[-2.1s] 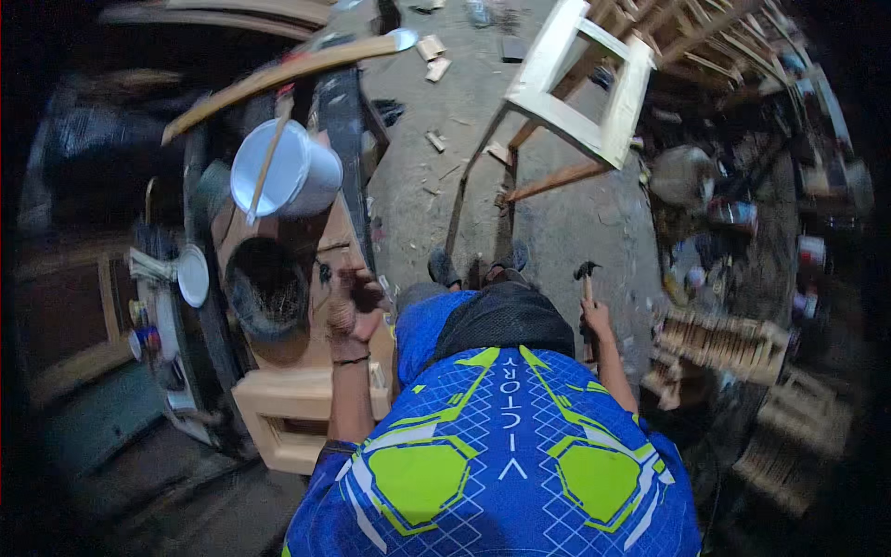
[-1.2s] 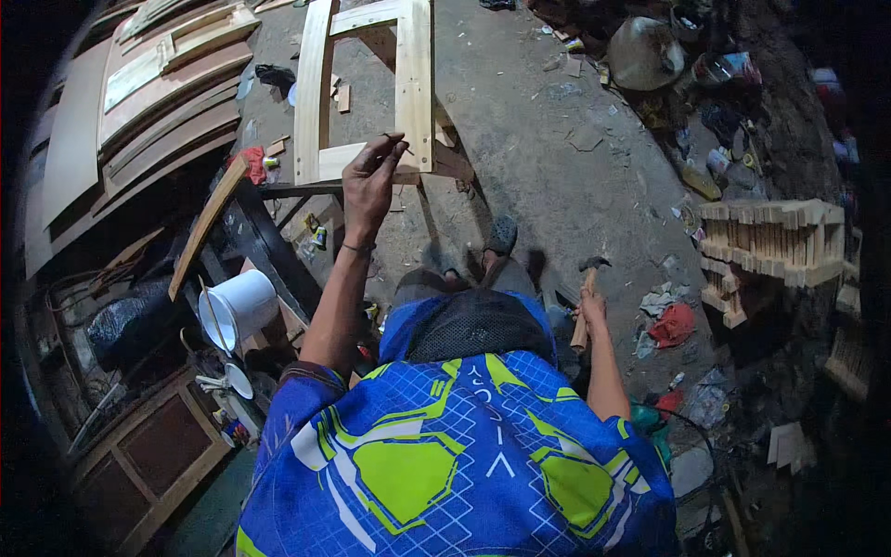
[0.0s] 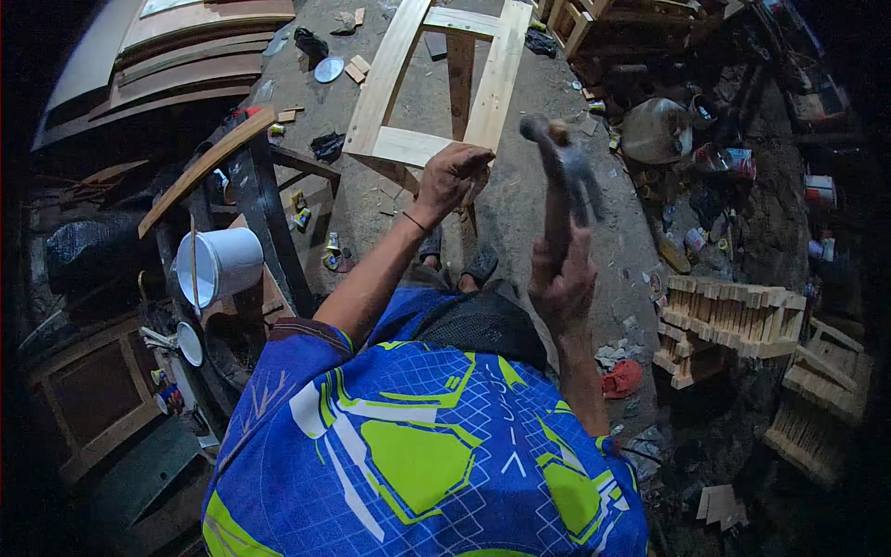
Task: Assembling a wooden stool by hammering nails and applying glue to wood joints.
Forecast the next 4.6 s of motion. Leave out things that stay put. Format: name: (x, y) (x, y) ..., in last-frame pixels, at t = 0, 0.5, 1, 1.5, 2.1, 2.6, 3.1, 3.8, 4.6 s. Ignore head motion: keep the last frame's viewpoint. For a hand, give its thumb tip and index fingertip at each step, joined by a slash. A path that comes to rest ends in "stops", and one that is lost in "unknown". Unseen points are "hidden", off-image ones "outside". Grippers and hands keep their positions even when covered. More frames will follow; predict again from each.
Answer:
claw hammer with wooden handle: (560, 195) (537, 186) (537, 190) (567, 176) (631, 186) (673, 358) (529, 197) (524, 204) (527, 208)
left hand: (481, 170)/(488, 155) (472, 168)/(491, 153) (470, 170)/(489, 153) (472, 163)/(491, 148) (461, 113)/(451, 121) stops
right hand: (541, 241)/(559, 217) (520, 226)/(537, 218) (529, 225)/(544, 207) (549, 216)/(562, 204) (572, 249)/(573, 235) (610, 313)/(619, 278) (540, 225)/(556, 213) (536, 227)/(548, 202) (533, 221)/(545, 208)

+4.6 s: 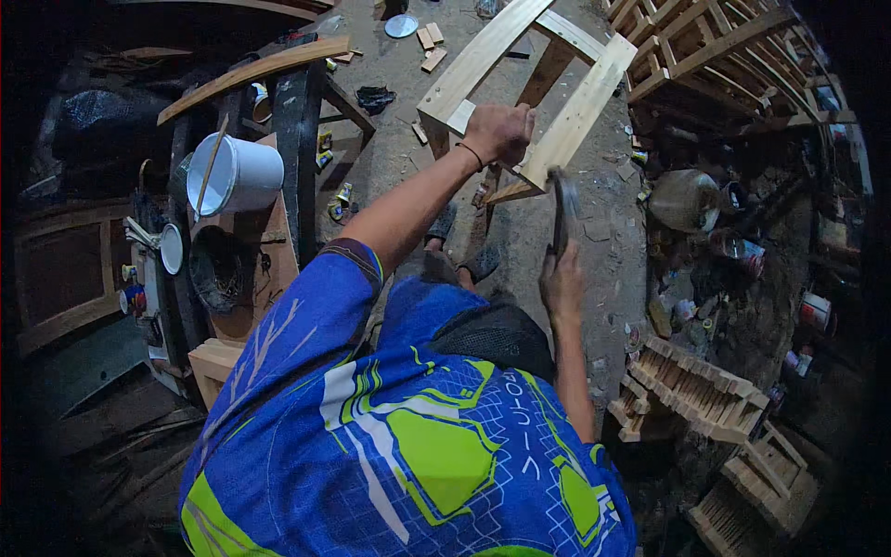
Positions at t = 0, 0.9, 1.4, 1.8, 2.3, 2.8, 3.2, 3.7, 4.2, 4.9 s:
claw hammer with wooden handle: (562, 227) (587, 213) (597, 219) (578, 233) (606, 246) (573, 215) (694, 367) (747, 316) (645, 235) (619, 227)
long nail punch: hidden hidden hidden (239, 264) (537, 155) (541, 159) (543, 159) (545, 158) (553, 149) (550, 145)
left hand: (534, 115)/(521, 120) (237, 294)/(245, 303) (239, 292)/(235, 295) (236, 272)/(241, 270) (529, 155)/(532, 152) (523, 152)/(526, 150) (524, 156)/(528, 153) (528, 156)/(532, 150) (532, 152)/(533, 144) (533, 148)/(530, 144)
right hand: (565, 241)/(579, 233) (577, 236)/(595, 217) (589, 245)/(607, 228) (561, 252)/(573, 234) (586, 268)/(600, 254) (565, 241)/(574, 231) (610, 278)/(635, 262) (690, 319)/(704, 285) (614, 258)/(618, 252) (601, 246)/(603, 248)

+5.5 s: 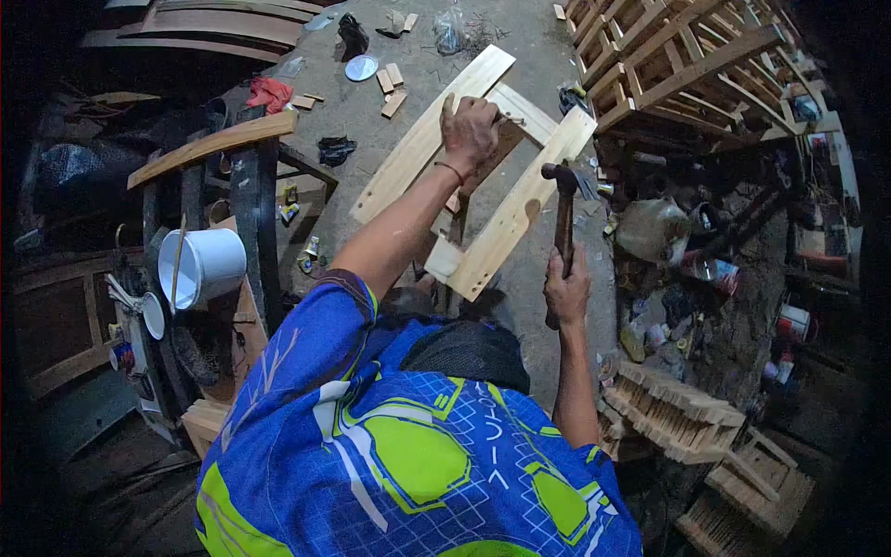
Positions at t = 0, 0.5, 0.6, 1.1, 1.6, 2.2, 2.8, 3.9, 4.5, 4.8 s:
claw hammer with wooden handle: (564, 230) (557, 155) (589, 137) (561, 169) (560, 172) (559, 173) (560, 168) (571, 172) (557, 166) (566, 174)
long nail punch: (511, 120) (506, 123) (508, 124) (509, 124) (511, 124) (506, 140) (505, 128) (508, 126) (507, 126) (499, 117)
left hand: (502, 121)/(493, 119) (492, 128)/(493, 122) (494, 128)/(493, 120) (497, 125)/(494, 120) (496, 128)/(496, 124) (500, 146)/(501, 143) (491, 134)/(490, 129) (495, 131)/(486, 128) (496, 129)/(488, 125) (491, 124)/(484, 124)
right hand: (555, 254)/(562, 242) (561, 182)/(569, 180) (588, 167)/(592, 158) (566, 194)/(574, 186) (560, 194)/(568, 188) (560, 197)/(569, 193) (562, 196)/(569, 187) (573, 213)/(577, 204) (569, 191)/(576, 180) (571, 202)/(577, 198)

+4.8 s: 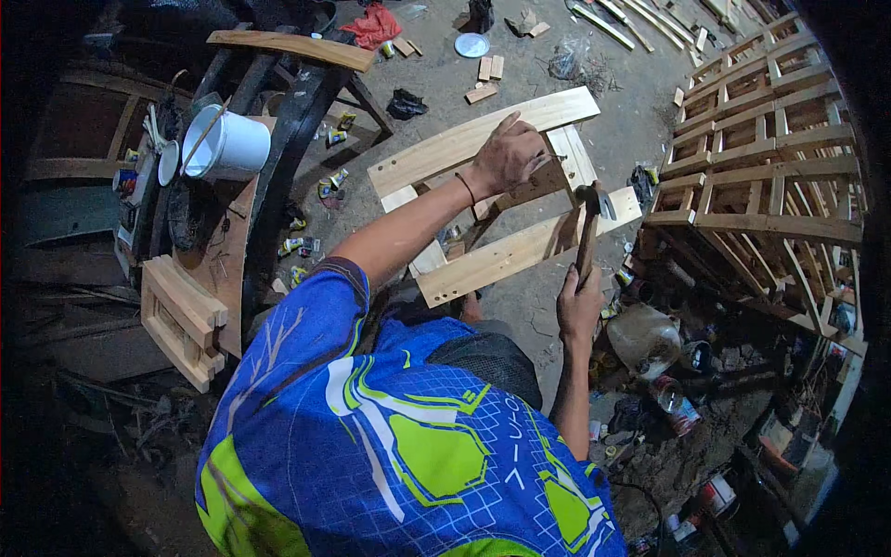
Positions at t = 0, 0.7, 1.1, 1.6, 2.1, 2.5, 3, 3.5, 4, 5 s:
claw hammer with wooden handle: (586, 244) (581, 205) (597, 231) (464, 198) (452, 167) (440, 191) (659, 293) (452, 179) (596, 202) (442, 187)
long nail punch: (554, 157) (551, 158) (497, 147) (388, 168) (391, 168) (395, 168) (389, 171) (387, 169) (389, 166) (371, 174)
left hand: (543, 159)/(537, 155) (537, 162)/(530, 158) (490, 154)/(482, 150) (384, 183)/(379, 184) (388, 184)/(381, 185) (387, 185)/(381, 186) (383, 183)/(378, 182) (384, 185)/(378, 183) (384, 183)/(378, 183) (367, 189)/(360, 192)
right hand: (574, 272)/(583, 271) (581, 240)/(594, 239) (580, 256)/(585, 259) (480, 243)/(489, 229) (474, 207)/(485, 191) (467, 219)/(478, 214) (579, 241)/(548, 205) (472, 219)/(481, 211) (474, 212)/(487, 198) (463, 224)/(473, 211)

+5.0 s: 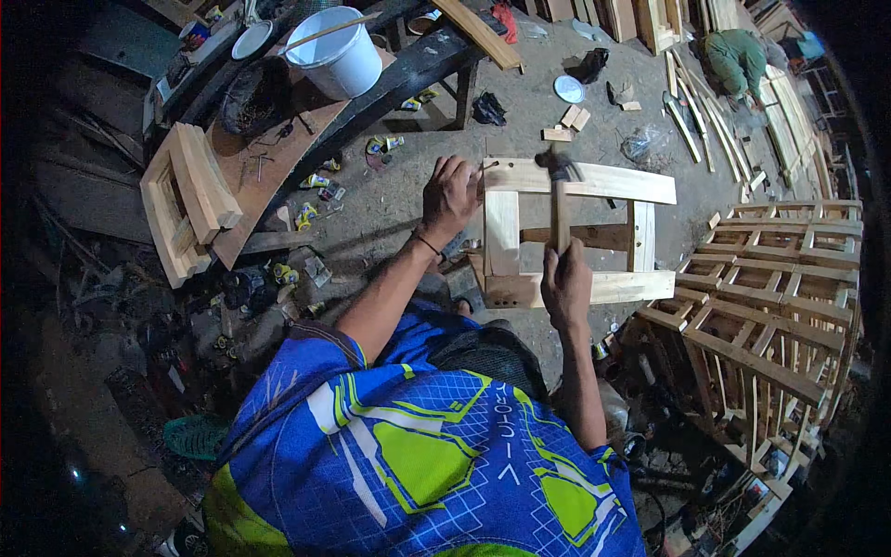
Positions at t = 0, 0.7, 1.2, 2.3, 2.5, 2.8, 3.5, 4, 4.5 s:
claw hammer with wooden handle: (560, 216) (612, 204) (538, 202) (272, 165) (273, 174) (277, 163) (281, 146) stops
wooden stool frame with legs: (574, 234) (574, 234) (574, 234) (580, 244) (579, 239) (596, 257) (581, 353) (619, 330) (649, 272)
left hand: (478, 176)/(469, 176) (478, 175)/(469, 175) (471, 172)/(469, 174) (275, 156)/(273, 157) (290, 147)/(286, 150) (316, 144)/(313, 139) (536, 282)/(533, 300) (563, 242)/(564, 251) (615, 175)/(612, 186)
right hand: (552, 253)/(564, 246) (575, 244)/(586, 234) (529, 235)/(541, 240) (517, 215)/(519, 227) (525, 212)/(524, 223) (570, 225)/(563, 238) (628, 438)/(621, 413) (630, 454)/(629, 416) (739, 477)/(754, 450)

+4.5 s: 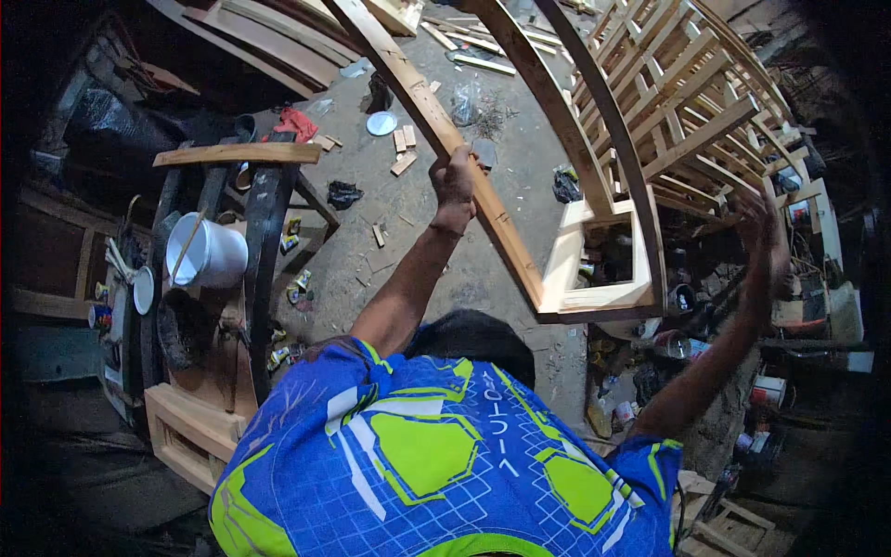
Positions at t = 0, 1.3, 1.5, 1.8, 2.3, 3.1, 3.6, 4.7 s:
wooden stool frame with legs: (557, 181) (452, 237) (449, 244) (449, 266) (446, 272) (456, 260) stops
left hand: (465, 146)/(471, 156) (417, 249)/(408, 236) (418, 283)/(411, 270) (423, 312)/(414, 294) (418, 308)/(412, 293) (384, 368)/(381, 368) (317, 378)/(318, 372) (292, 346)/(292, 343)
right hand: (768, 215)/(757, 190) (512, 210)/(516, 207) (508, 245)/(514, 235) (502, 289)/(511, 273) (498, 311)/(508, 297) (480, 329)/(478, 338) (329, 367)/(333, 369) (275, 305)/(277, 301)

